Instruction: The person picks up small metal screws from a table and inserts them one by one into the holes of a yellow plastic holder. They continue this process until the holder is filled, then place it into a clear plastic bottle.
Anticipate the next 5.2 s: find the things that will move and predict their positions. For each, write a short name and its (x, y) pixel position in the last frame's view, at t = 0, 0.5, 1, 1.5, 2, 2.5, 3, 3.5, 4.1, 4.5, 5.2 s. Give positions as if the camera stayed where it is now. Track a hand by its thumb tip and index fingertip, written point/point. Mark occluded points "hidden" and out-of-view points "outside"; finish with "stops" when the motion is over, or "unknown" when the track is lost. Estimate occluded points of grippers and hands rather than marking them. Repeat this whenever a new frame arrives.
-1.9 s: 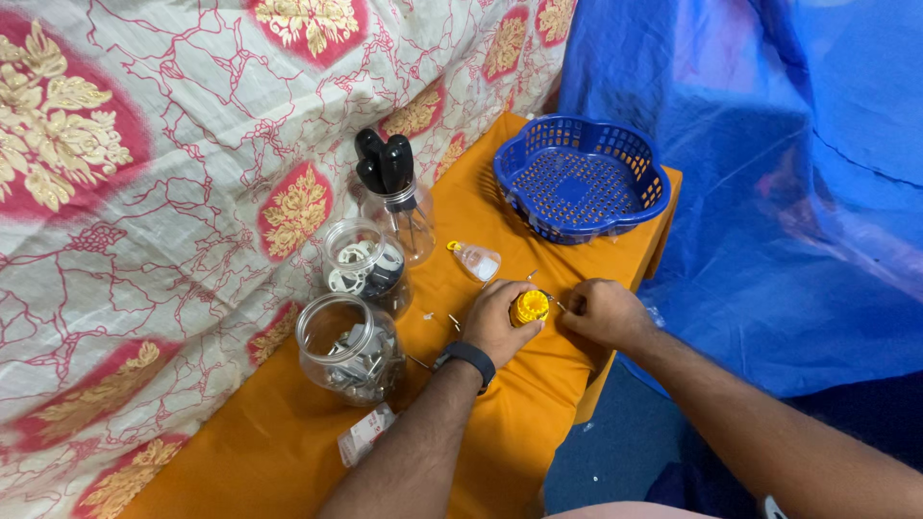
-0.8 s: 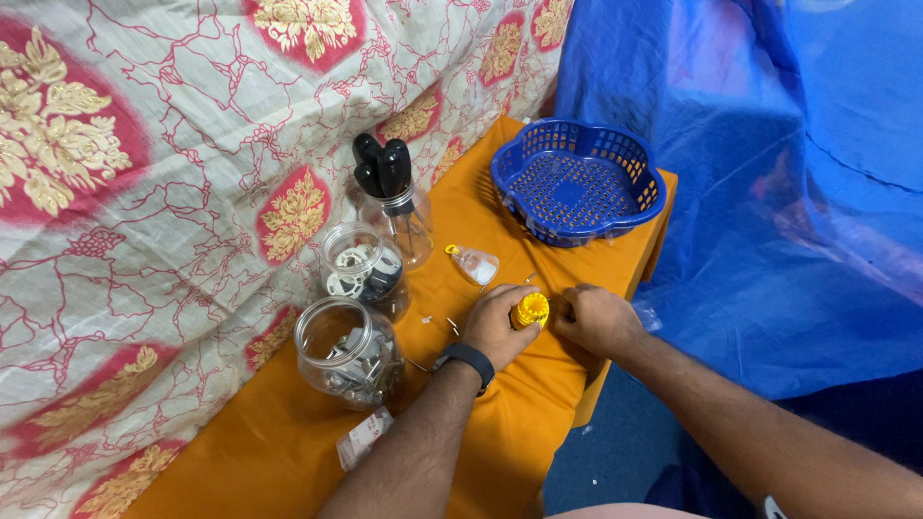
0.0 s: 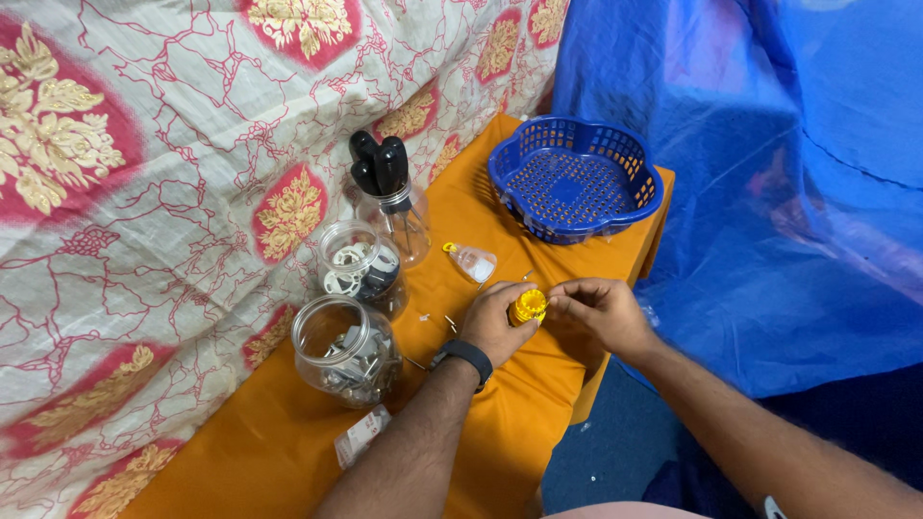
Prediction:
yellow plastic holder: (528, 306) (530, 307) (569, 307) (565, 307) (565, 308) (564, 308) (563, 307) (567, 308) (568, 306) (569, 308) (581, 300)
left hand: (535, 322)/(532, 285) (538, 321)/(535, 286) (533, 311)/(526, 285) (519, 309)/(516, 306) (518, 321)/(512, 312) (516, 321)/(504, 308) (521, 313)/(507, 298) (554, 307)/(545, 296) (553, 307)/(550, 299) (509, 314)/(507, 298) (525, 315)/(518, 307)
right hand: (560, 302)/(553, 297) (559, 308)/(558, 284) (559, 327)/(568, 285) (554, 332)/(559, 301) (552, 332)/(558, 303) (551, 332)/(558, 304) (551, 333)/(556, 304) (555, 333)/(559, 300) (555, 332)/(560, 300) (562, 333)/(563, 304) (568, 322)/(578, 291)

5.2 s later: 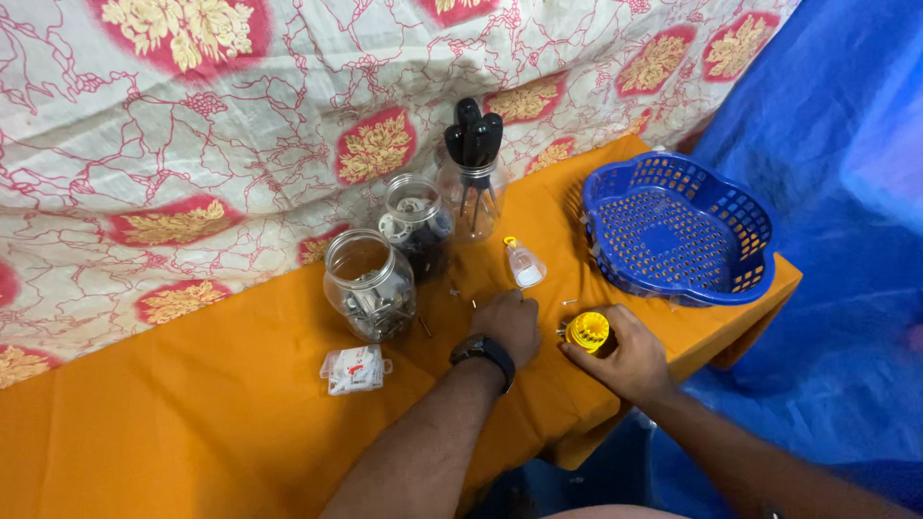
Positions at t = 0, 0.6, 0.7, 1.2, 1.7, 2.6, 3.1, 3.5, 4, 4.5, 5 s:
yellow plastic holder: (587, 333) (586, 328) (584, 327) (584, 321) stops
left hand: (532, 325)/(530, 315) (534, 330)/(529, 313) (533, 331)/(529, 313) (520, 324)/(523, 313) (532, 322)/(535, 314) (527, 319)/(533, 308) (521, 324)/(517, 304) (522, 319)/(517, 293) (518, 309)/(518, 295) (544, 297)/(545, 293) (564, 317)/(564, 297)
right hand: (564, 348)/(590, 325) (564, 340)/(590, 318) (562, 340)/(585, 317) (562, 330)/(588, 308) stops

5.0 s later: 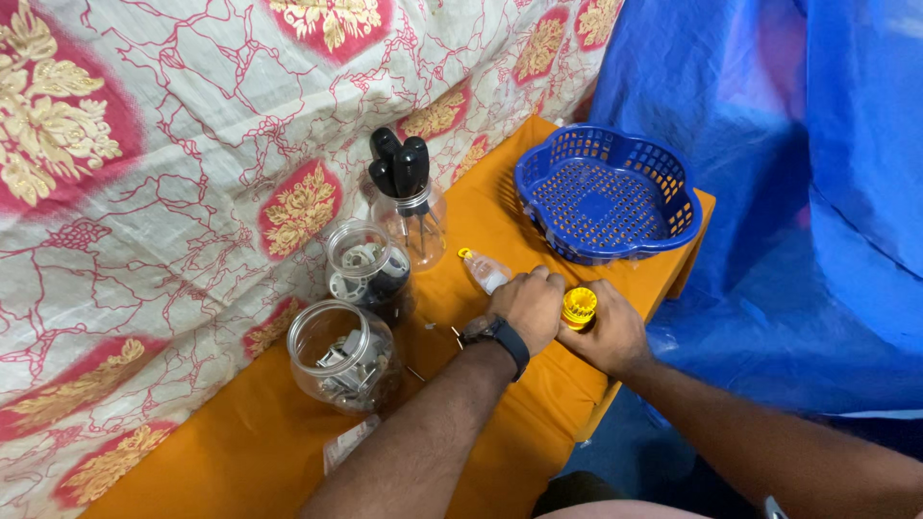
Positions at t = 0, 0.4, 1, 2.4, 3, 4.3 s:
left hand: (556, 316)/(550, 295) (559, 304)/(561, 293) (540, 297)/(534, 291) (550, 300)/(547, 300) (558, 330)/(557, 330) (571, 301)/(573, 293)

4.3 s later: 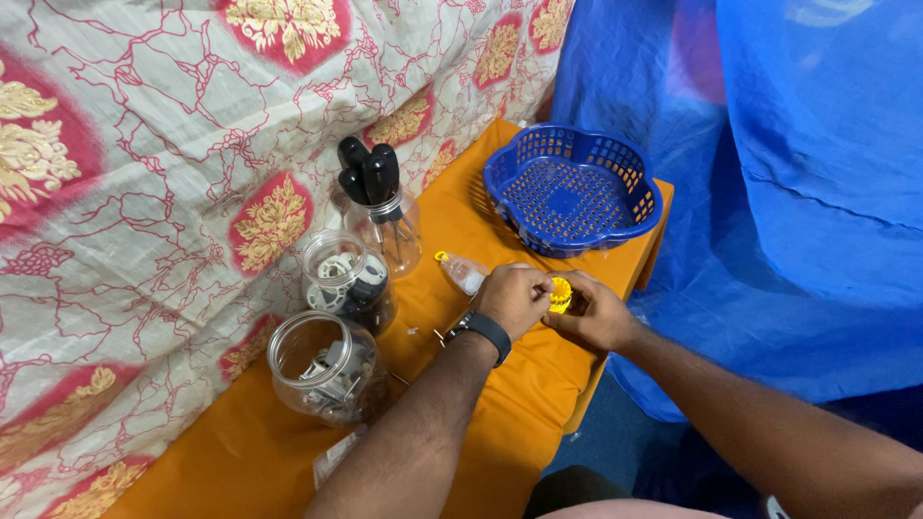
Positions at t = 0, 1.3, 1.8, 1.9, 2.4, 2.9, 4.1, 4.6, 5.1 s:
small metal screw: hidden hidden hidden hidden hidden hidden hidden (535, 325) (537, 286)
left hand: (546, 295)/(547, 287) (519, 321)/(522, 314) (520, 321)/(514, 301) (519, 310)/(517, 305) (551, 291)/(548, 289) (521, 329)/(520, 325) (527, 342)/(524, 316) (522, 321)/(521, 317) (532, 282)/(528, 276)

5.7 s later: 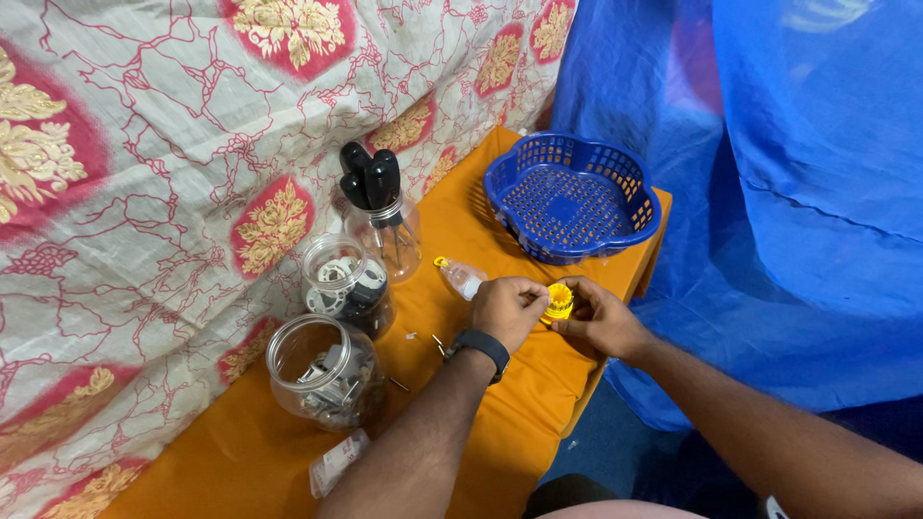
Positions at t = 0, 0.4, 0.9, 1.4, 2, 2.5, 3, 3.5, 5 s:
left hand: (547, 297)/(543, 292) (550, 296)/(548, 294) (545, 297)/(543, 293) (544, 298)/(550, 291) (513, 318)/(512, 317) (506, 316)/(506, 305) (510, 321)/(501, 308) (509, 325)/(504, 313) (513, 337)/(508, 320)

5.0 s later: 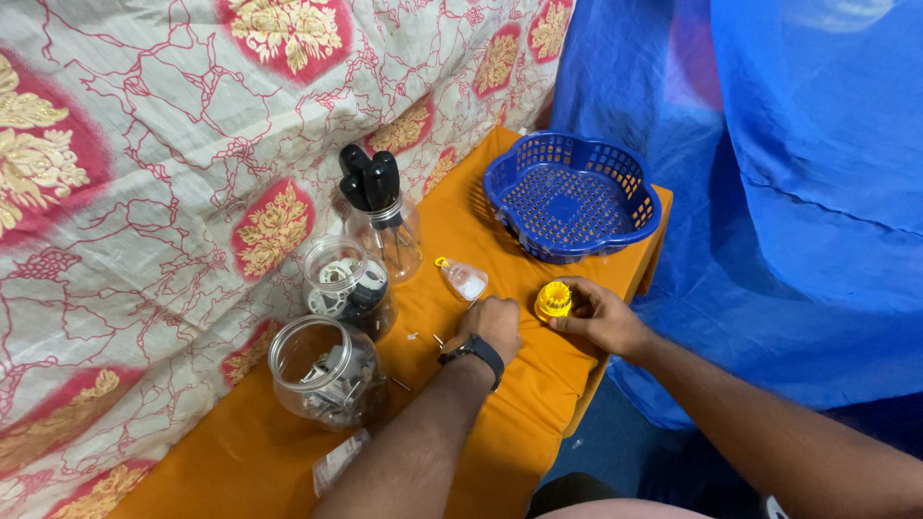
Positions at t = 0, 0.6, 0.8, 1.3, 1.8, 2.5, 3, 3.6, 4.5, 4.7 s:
left hand: (513, 336)/(508, 320) (511, 316)/(506, 314) (519, 305)/(513, 307) (530, 314)/(523, 311) (543, 299)/(538, 302) (481, 326)/(472, 311) (479, 314)/(470, 316) (489, 312)/(484, 310) (538, 288)/(541, 283) (529, 286)/(534, 275)

